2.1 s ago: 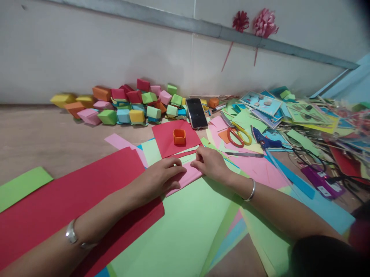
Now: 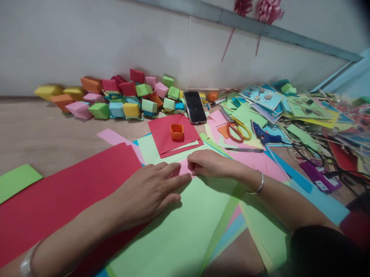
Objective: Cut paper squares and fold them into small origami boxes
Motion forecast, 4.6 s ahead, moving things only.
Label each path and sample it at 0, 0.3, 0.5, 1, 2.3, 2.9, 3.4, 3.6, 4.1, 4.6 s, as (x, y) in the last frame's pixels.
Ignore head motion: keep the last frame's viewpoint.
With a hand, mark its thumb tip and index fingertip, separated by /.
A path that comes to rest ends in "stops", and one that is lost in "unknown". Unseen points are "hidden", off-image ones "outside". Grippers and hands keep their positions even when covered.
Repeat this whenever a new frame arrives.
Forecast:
pink paper square: (182, 169) (178, 175) (177, 175) (180, 170) (172, 177) (176, 166) (170, 157) (171, 162) (176, 172) (179, 178)
right hand: (194, 172)/(193, 172) (194, 171)/(195, 172) (195, 171)/(194, 172) (193, 159)/(193, 164) (189, 165)/(196, 172) (189, 161)/(184, 156) (197, 161)/(179, 142) (188, 155)/(185, 156) (188, 160)/(184, 163) (192, 162)/(193, 168)

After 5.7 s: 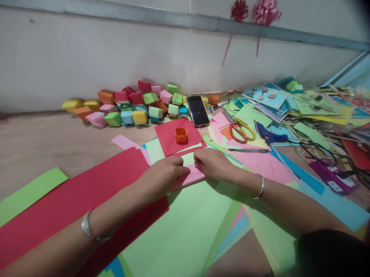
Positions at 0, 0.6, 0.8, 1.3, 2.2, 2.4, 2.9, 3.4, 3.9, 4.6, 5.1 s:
right hand: (198, 162)/(198, 165) (197, 161)/(197, 164) (196, 169)/(196, 172) (198, 187)/(199, 188) (207, 197)/(202, 188) (198, 188)/(188, 176) (215, 195)/(205, 184) (200, 194)/(193, 188) (192, 195)/(180, 190) (205, 191)/(190, 186) (204, 168)/(195, 155)

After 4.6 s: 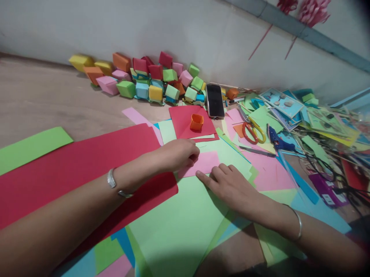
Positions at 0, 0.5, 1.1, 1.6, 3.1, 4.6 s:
pink paper square: (197, 165) (199, 164) (214, 152) (208, 158) (208, 162) (207, 162)
left hand: (189, 161)/(192, 164) (191, 153)/(196, 156) (208, 148)/(206, 147) (193, 144)/(202, 149) (204, 194)/(200, 185) (200, 178)/(196, 183)
right hand: (212, 181)/(198, 174) (216, 160)/(211, 145) (233, 149)/(227, 151) (214, 172)/(215, 175) (217, 185)/(214, 188) (217, 177)/(215, 183)

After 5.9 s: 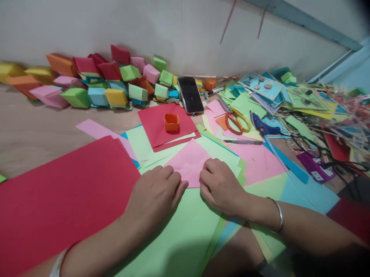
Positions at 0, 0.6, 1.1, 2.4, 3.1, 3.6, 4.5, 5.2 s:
pink paper square: (188, 165) (189, 165) (193, 164) (193, 165) (196, 171) (195, 167) stops
left hand: (184, 180)/(173, 190) (184, 185)/(184, 188) (183, 188)/(189, 185) (184, 193)/(188, 186) (183, 204)/(188, 193) (185, 205)/(188, 191) (187, 199)/(193, 192) (189, 202)/(197, 187)
right hand: (202, 179)/(203, 184) (201, 176)/(202, 179) (214, 199)/(210, 193) (208, 194)/(203, 194) (205, 192)/(207, 189) (203, 175)/(210, 178) (201, 176)/(211, 176) (204, 182)/(213, 169)

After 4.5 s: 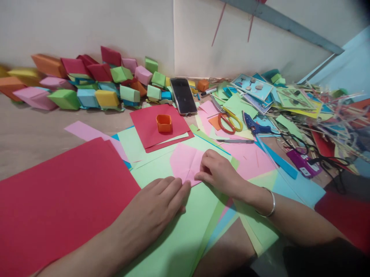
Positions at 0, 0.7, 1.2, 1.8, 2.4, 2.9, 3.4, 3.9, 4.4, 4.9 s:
pink paper square: (188, 165) (189, 165) (193, 167) (195, 176) (192, 177) (191, 177) (190, 176) stops
left hand: (180, 199)/(186, 191) (182, 201)/(190, 187) (178, 200)/(190, 191) (159, 198)/(171, 187) (179, 223)/(188, 196) (179, 220)/(191, 199) (186, 221)/(194, 204) (192, 222)/(196, 200) (194, 220)/(197, 200) (191, 218)/(196, 200)
right hand: (194, 176)/(204, 175) (197, 181)/(206, 168) (210, 174)/(209, 159) (209, 172)/(209, 179) (208, 198)/(210, 195) (194, 184)/(203, 179) (194, 184)/(204, 178) (192, 184)/(204, 177) (205, 179)/(215, 171) (208, 176)/(218, 170)

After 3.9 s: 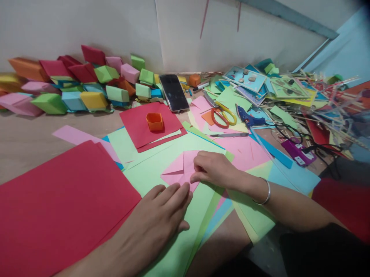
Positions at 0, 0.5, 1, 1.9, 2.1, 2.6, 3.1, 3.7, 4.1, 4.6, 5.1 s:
pink paper square: (184, 172) (184, 171) (184, 170) (175, 166) (169, 159) (182, 169) (182, 170) (183, 169) stops
left hand: (187, 217)/(191, 195) (189, 214)/(192, 195) (186, 213)/(191, 196) (173, 193)/(176, 190) (161, 186)/(171, 182) (162, 187)/(171, 183) (162, 201)/(176, 192) (170, 205)/(178, 195) (167, 205)/(178, 193) (176, 196)/(176, 197) (179, 200)/(184, 188)
right hand: (187, 180)/(199, 172) (200, 174)/(209, 166) (202, 171)/(212, 165) (198, 157)/(195, 157) (194, 161)/(199, 164) (195, 165)/(191, 168) (190, 193)/(197, 184) (184, 178)/(200, 174) (185, 178)/(198, 171) (186, 179)/(199, 171) (184, 175)/(197, 172)

